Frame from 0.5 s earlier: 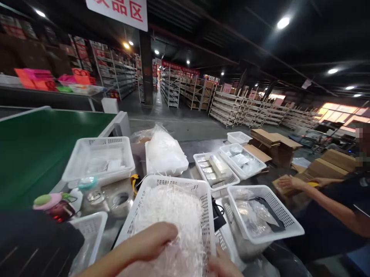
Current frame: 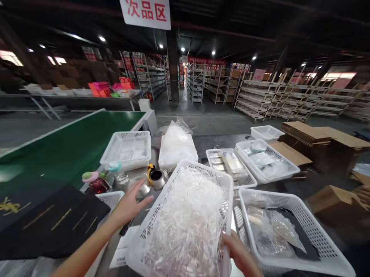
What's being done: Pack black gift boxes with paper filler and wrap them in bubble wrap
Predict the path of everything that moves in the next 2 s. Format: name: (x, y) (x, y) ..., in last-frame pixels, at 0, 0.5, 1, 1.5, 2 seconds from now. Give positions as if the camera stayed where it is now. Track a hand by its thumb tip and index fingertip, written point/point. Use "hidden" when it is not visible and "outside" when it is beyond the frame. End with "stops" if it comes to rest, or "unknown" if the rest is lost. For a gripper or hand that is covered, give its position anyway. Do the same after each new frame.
white basket of shredded paper filler: (185, 223) (198, 199) (181, 155) (210, 159) (211, 157)
left hand: (153, 198)/(150, 185) (161, 239)/(164, 225) (168, 180)/(168, 170) (199, 172)/(199, 165) (194, 168)/(194, 171)
right hand: (222, 240)/(221, 237) (237, 194)/(231, 192) (247, 236)/(242, 235) unknown

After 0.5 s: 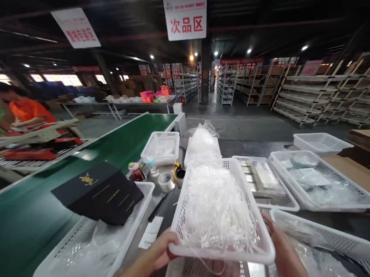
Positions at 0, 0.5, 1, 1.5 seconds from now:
white basket of shredded paper filler: (219, 209) (206, 159) (238, 167) (239, 165)
left hand: (178, 241)/(182, 227) (190, 183)/(191, 173) (222, 180)/(223, 173) (217, 175)/(217, 177)
right hand: (268, 218)/(260, 213) outside/(272, 273) unknown

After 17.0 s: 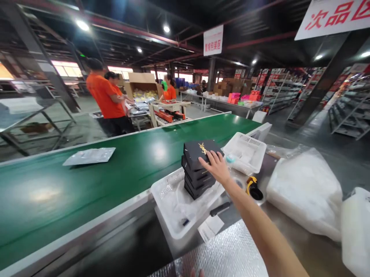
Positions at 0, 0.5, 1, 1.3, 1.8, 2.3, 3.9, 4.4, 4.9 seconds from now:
black gift box with gold logo: (202, 152) (255, 208) (236, 260) (236, 261) outside outside outside outside (250, 276)
right hand: (209, 165)/(198, 159) (264, 239)/(276, 213) outside/(236, 255) outside/(238, 255) outside/(219, 276) outside/(231, 273) outside outside outside/(260, 265)

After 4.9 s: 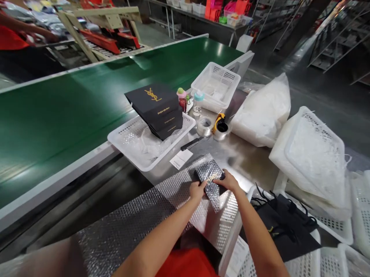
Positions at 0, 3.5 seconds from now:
long sheet of bubble wrap: (156, 212) (162, 203)
left hand: (208, 179)/(204, 187) (215, 176)/(209, 176)
right hand: (213, 180)/(219, 171) (214, 188)/(220, 175)

